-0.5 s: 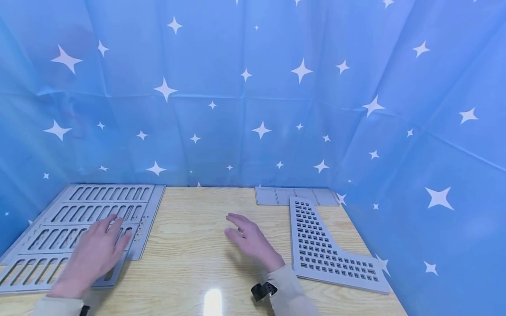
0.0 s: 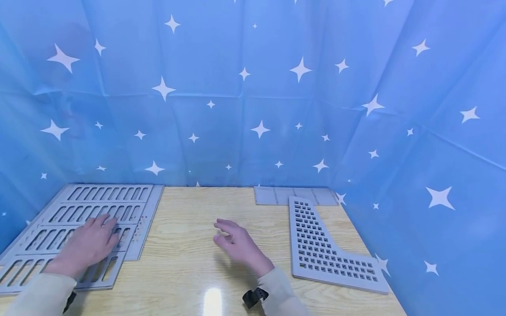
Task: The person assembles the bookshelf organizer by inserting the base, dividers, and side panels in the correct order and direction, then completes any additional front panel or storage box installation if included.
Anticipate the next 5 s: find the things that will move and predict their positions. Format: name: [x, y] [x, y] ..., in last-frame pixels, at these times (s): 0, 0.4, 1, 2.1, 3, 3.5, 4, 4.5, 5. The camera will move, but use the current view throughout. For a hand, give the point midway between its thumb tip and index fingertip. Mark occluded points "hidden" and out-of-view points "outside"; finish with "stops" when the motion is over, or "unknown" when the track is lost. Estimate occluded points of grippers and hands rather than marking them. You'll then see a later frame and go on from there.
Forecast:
gray slotted base panel: [79, 226] [79, 225] [81, 225] [118, 225] [179, 224] [195, 234] [195, 233] [202, 235] [204, 238]
left hand: [121, 226] [116, 228] [117, 224] [150, 220] [208, 221] [222, 222] [192, 226] [183, 231] [179, 238]
right hand: [220, 230] [219, 232] [220, 232] [233, 226] [252, 221] [255, 223] [252, 229] [251, 232] [257, 232]

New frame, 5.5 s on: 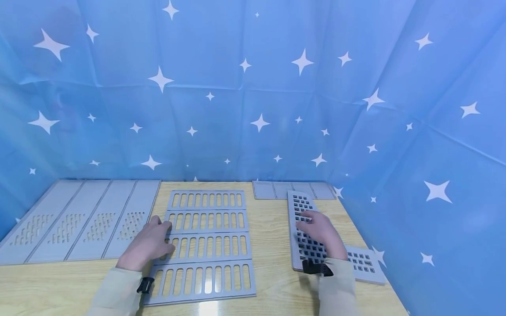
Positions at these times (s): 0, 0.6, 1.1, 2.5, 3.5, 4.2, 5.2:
gray slotted base panel: [205, 234] [205, 235] [205, 234] [204, 242] [205, 248] stops
gray L-shaped perforated divider: [313, 234] [313, 234] [315, 235] [299, 204] [276, 184] [268, 183] [263, 177]
left hand: [177, 235] [177, 236] [176, 236] [178, 230] [177, 239] [177, 239] [181, 246]
right hand: [305, 220] [327, 237] [333, 238] [318, 210] [295, 192] [287, 189] [284, 184]

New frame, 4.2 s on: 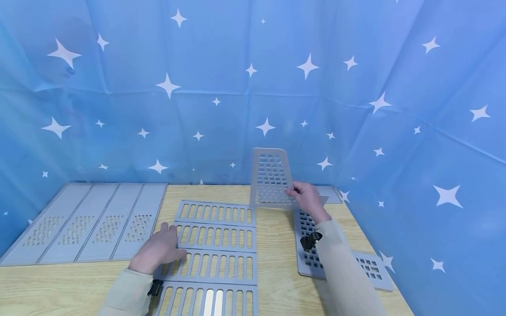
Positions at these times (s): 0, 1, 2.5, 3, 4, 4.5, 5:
gray slotted base panel: [212, 251] [212, 251] [223, 253] [225, 252] [219, 248] [216, 243] [217, 243]
gray L-shaped perforated divider: [274, 186] [269, 181] [228, 179] [215, 177] [206, 173] stops
gray L-shaped perforated divider: [315, 241] [315, 241] [315, 241] [315, 241] [315, 241] [320, 243] [313, 224]
left hand: [184, 242] [187, 249] [195, 245] [199, 242] [192, 243] stops
right hand: [293, 192] [289, 188] [272, 197] [259, 196] [313, 207] [333, 242] [329, 213]

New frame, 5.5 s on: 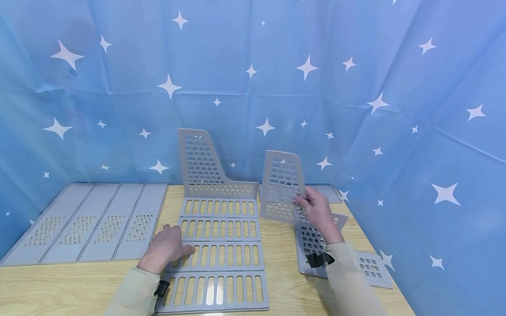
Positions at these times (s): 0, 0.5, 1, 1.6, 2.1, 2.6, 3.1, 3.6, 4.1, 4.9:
gray slotted base panel: [217, 242] [218, 243] [218, 243] [218, 241] [223, 242] [226, 244] [226, 244] [227, 244] [226, 242] [229, 232]
gray L-shaped perforated divider: [286, 198] [280, 198] [278, 197] [276, 194] [265, 194] [240, 193] [240, 193] [215, 192] [208, 192] [211, 186]
left hand: [192, 243] [192, 244] [192, 245] [194, 249] [199, 246] [201, 246] [201, 246] [201, 246] [202, 248] [204, 240]
right hand: [303, 196] [297, 193] [293, 193] [292, 192] [281, 192] [257, 194] [289, 208] [268, 208] [261, 206] [264, 197]

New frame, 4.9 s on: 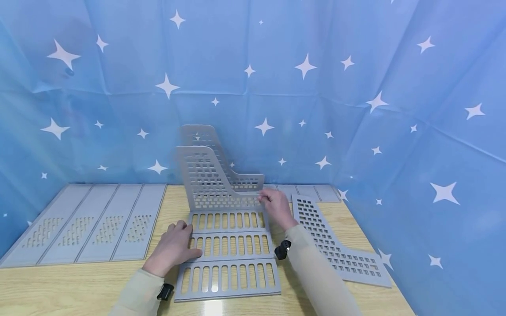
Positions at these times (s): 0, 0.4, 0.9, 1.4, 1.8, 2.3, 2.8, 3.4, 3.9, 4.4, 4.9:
gray L-shaped perforated divider: [319, 239] [319, 239] [319, 239] [319, 236] [313, 224] [298, 209] [295, 209] [289, 211] [280, 209] [280, 211] [258, 208]
right hand: [263, 197] [296, 205] [328, 232] [334, 238] [331, 217] [315, 205] [312, 207] [305, 208] [299, 211] [318, 221] [299, 219]

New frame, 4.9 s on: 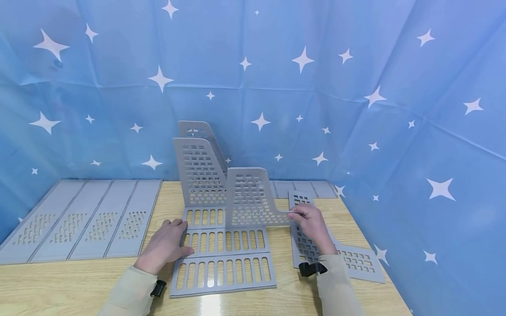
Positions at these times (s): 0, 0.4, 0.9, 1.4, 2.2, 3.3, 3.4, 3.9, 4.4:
gray L-shaped perforated divider: [252, 205] [253, 205] [243, 206] [230, 206] [229, 206] [204, 205] [203, 206] [203, 204] [203, 202]
left hand: [197, 238] [188, 237] stops
right hand: [295, 215] [299, 214] [291, 215] [280, 216] [286, 216] [265, 217] [265, 217] [265, 218] [270, 226]

